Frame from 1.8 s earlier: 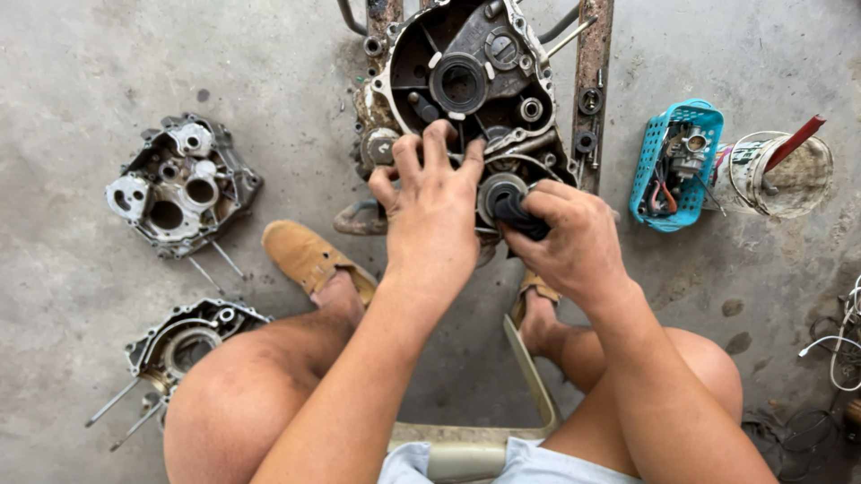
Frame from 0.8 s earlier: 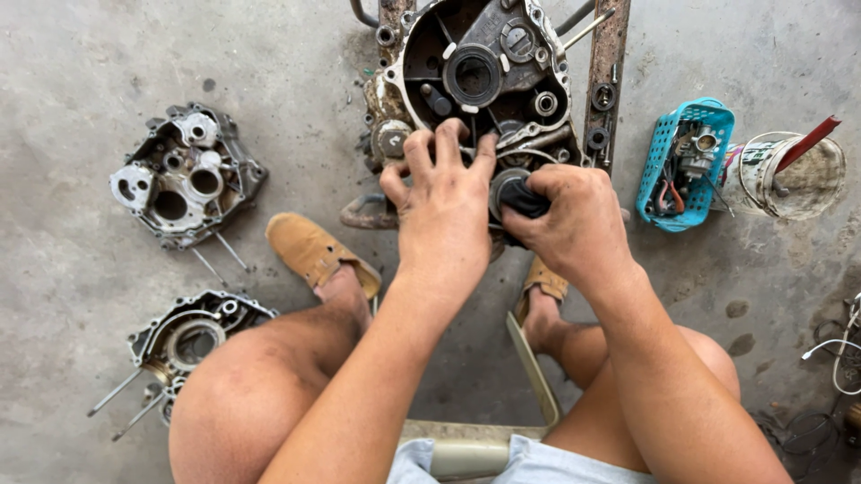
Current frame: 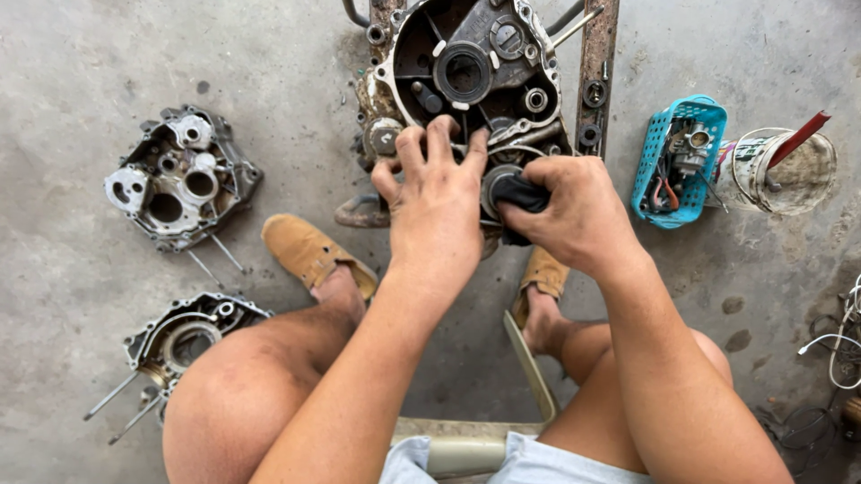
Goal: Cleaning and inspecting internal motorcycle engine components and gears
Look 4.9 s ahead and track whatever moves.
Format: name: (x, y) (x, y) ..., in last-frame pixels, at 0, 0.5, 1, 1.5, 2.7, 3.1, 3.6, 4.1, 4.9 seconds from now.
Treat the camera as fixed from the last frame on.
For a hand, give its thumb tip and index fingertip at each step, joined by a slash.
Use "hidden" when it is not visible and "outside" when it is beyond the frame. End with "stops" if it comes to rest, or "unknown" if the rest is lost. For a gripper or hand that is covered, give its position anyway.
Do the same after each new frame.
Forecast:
black cloth rag: (521, 196) (512, 190) (564, 180) (557, 177) (581, 192) (588, 201) (594, 208) (582, 210) (561, 241)
left hand: (457, 218)/(481, 140) (480, 208)/(479, 132) (456, 213)/(483, 137) (480, 213)/(488, 140) (522, 238)/(535, 199) (546, 257)/(539, 256) (576, 257)/(549, 210) (569, 277)/(540, 279) (488, 246)/(470, 250)
right hand: (504, 213)/(521, 204) (489, 202)/(513, 200) (546, 182)/(563, 187) (552, 187)/(545, 174) (596, 189)/(595, 155) (601, 192)/(592, 156) (598, 221)/(615, 191) (594, 207)/(631, 196) (541, 193)/(550, 189)

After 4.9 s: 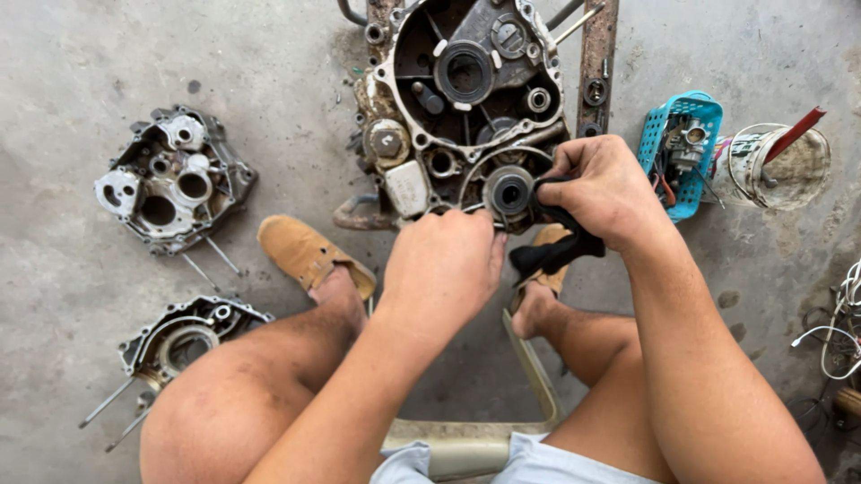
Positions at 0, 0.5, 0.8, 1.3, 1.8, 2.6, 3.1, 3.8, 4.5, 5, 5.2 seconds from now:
black cloth rag: (560, 242) (551, 243) (532, 244) (547, 200) (573, 129) (568, 129) (522, 244) (579, 216) (548, 199) (542, 195) (553, 194)
left hand: (488, 249)/(469, 252) (492, 228)/(471, 212) (478, 222)/(468, 189) (483, 222)/(468, 190) (480, 228)/(468, 174) (482, 229)/(465, 175) (480, 220)/(470, 175) (487, 224)/(468, 172) (494, 203)/(475, 199) (480, 230)/(475, 201) (540, 225)/(538, 173)
right hand: (539, 193)/(549, 189) (528, 196)/(534, 192) (518, 206)/(520, 199) (550, 196)/(548, 197) (530, 190)/(551, 199) (525, 192)/(545, 202) (516, 218)/(530, 216) (633, 151)/(645, 173) (574, 184)/(603, 177) (599, 199)/(617, 202) (584, 198)/(606, 196)

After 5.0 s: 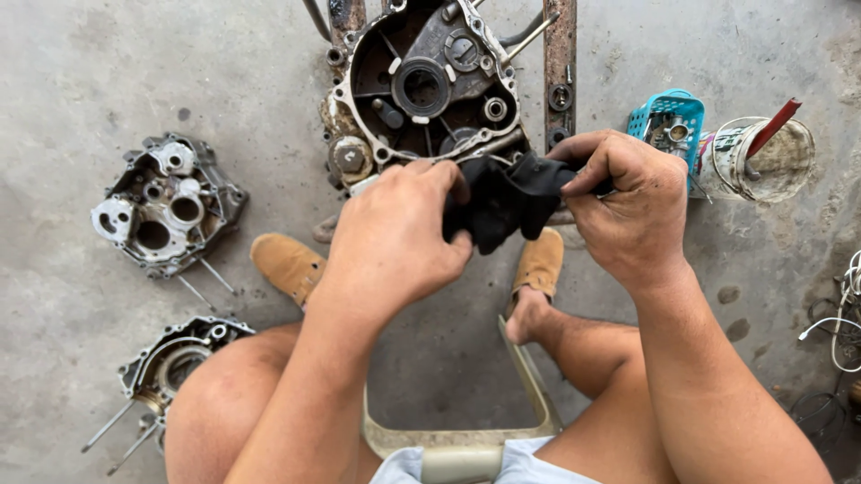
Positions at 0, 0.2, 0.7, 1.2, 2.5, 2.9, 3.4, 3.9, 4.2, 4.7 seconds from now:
black cloth rag: (509, 196) (518, 194) (514, 255) (550, 213) (530, 217) (532, 214) (526, 227) (542, 198) (532, 188) (527, 224)
left hand: (452, 234)/(445, 206) (504, 224)/(499, 174) (465, 238)/(449, 182) (490, 181)/(468, 218) (466, 232)/(452, 249) (464, 264)/(473, 254) (470, 312)/(462, 303) (515, 228)/(508, 213) (507, 279)/(507, 275) (451, 243)/(433, 254)
right hand: (566, 196)/(581, 197) (552, 196)/(570, 192) (528, 259)/(553, 256) (563, 187)/(563, 168) (546, 186)/(542, 195) (547, 222)/(537, 200) (552, 203)/(521, 183) (533, 171)/(528, 168) (526, 164)/(532, 153) (496, 198)/(507, 190)

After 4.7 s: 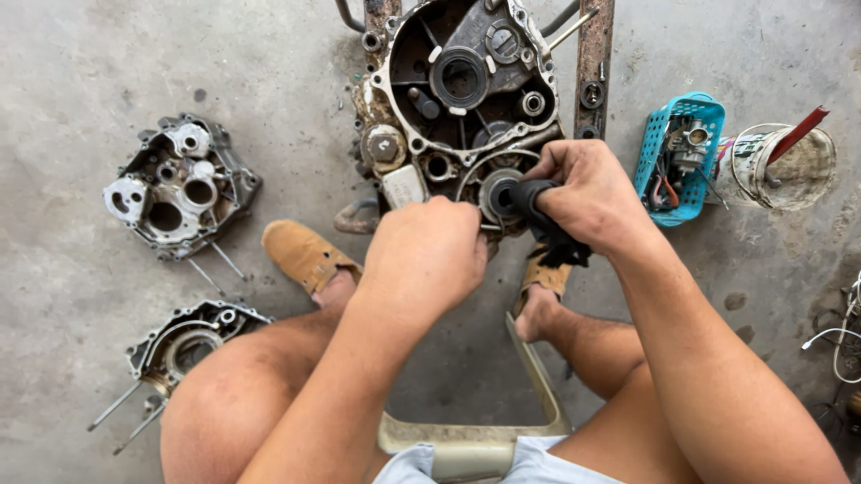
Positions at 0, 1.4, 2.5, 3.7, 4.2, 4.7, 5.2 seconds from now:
black cloth rag: (549, 226) (537, 209) (543, 205) (548, 233) (539, 227) (512, 226) (510, 201)
left hand: (473, 242)/(452, 251) (472, 217)/(461, 208) (467, 206)/(462, 215) (456, 206)/(461, 200) (457, 197)/(469, 207) stops
right hand: (519, 197)/(530, 189) (542, 165)/(548, 169) (531, 193)/(532, 181) (530, 206)/(522, 194) (521, 208)/(524, 199) (508, 210)/(513, 203) (506, 197)/(514, 194)

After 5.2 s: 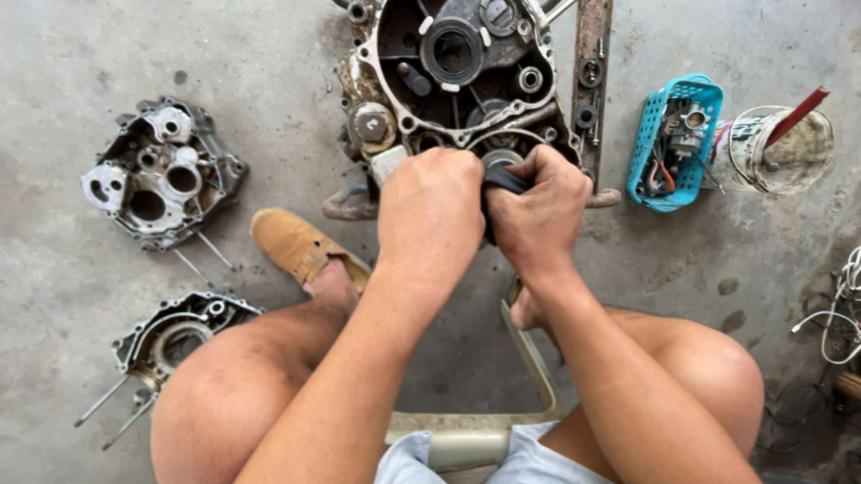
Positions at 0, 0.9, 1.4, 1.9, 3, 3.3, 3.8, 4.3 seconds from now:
black cloth rag: (502, 186) (558, 181) (547, 205) (558, 222) (534, 228) (531, 219) (544, 215) (531, 221)
left hand: (452, 182)/(459, 194) (501, 210)/(468, 202) (509, 219)/(479, 219) (571, 247)/(571, 193) (478, 273)/(464, 266) (470, 274)/(454, 267) (530, 266)/(509, 273) (473, 244)/(455, 252)
right hand: (498, 181)/(506, 179) (541, 154)/(555, 135) (583, 224)/(555, 213) (584, 260)/(574, 261) (569, 191)/(573, 185) (587, 201)/(571, 188) (527, 176)/(536, 160) (504, 180)/(504, 180)

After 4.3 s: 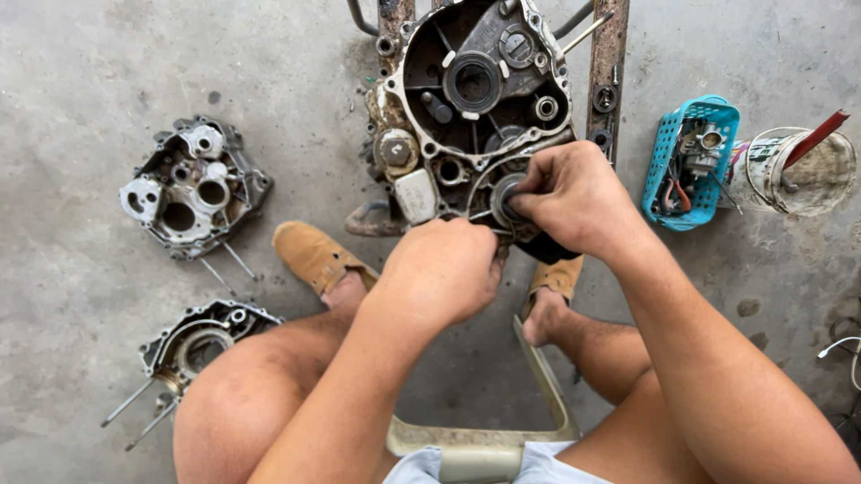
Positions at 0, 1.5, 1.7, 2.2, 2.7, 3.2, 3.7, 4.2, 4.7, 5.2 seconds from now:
black cloth rag: (543, 242) (536, 236) (525, 234) (529, 238) (571, 209) (537, 229) (545, 220) (533, 206) (531, 213) (575, 227)
left hand: (485, 264)/(468, 272) (481, 208)/(469, 229) (481, 208)/(463, 226) (482, 208)/(461, 224) (475, 226)/(465, 226) (472, 222)/(465, 231) (474, 221)/(464, 228) (473, 226)/(466, 231) (478, 223)/(472, 230) (480, 223)/(476, 233)
right hand: (517, 201)/(517, 201) (502, 207)/(511, 202) (502, 214)/(508, 215) (521, 203)/(525, 209) (567, 179)/(572, 172) (532, 206)/(541, 205) (531, 208)/(531, 206) (513, 223)/(516, 215) (505, 214)/(513, 210) (589, 168)/(601, 173)

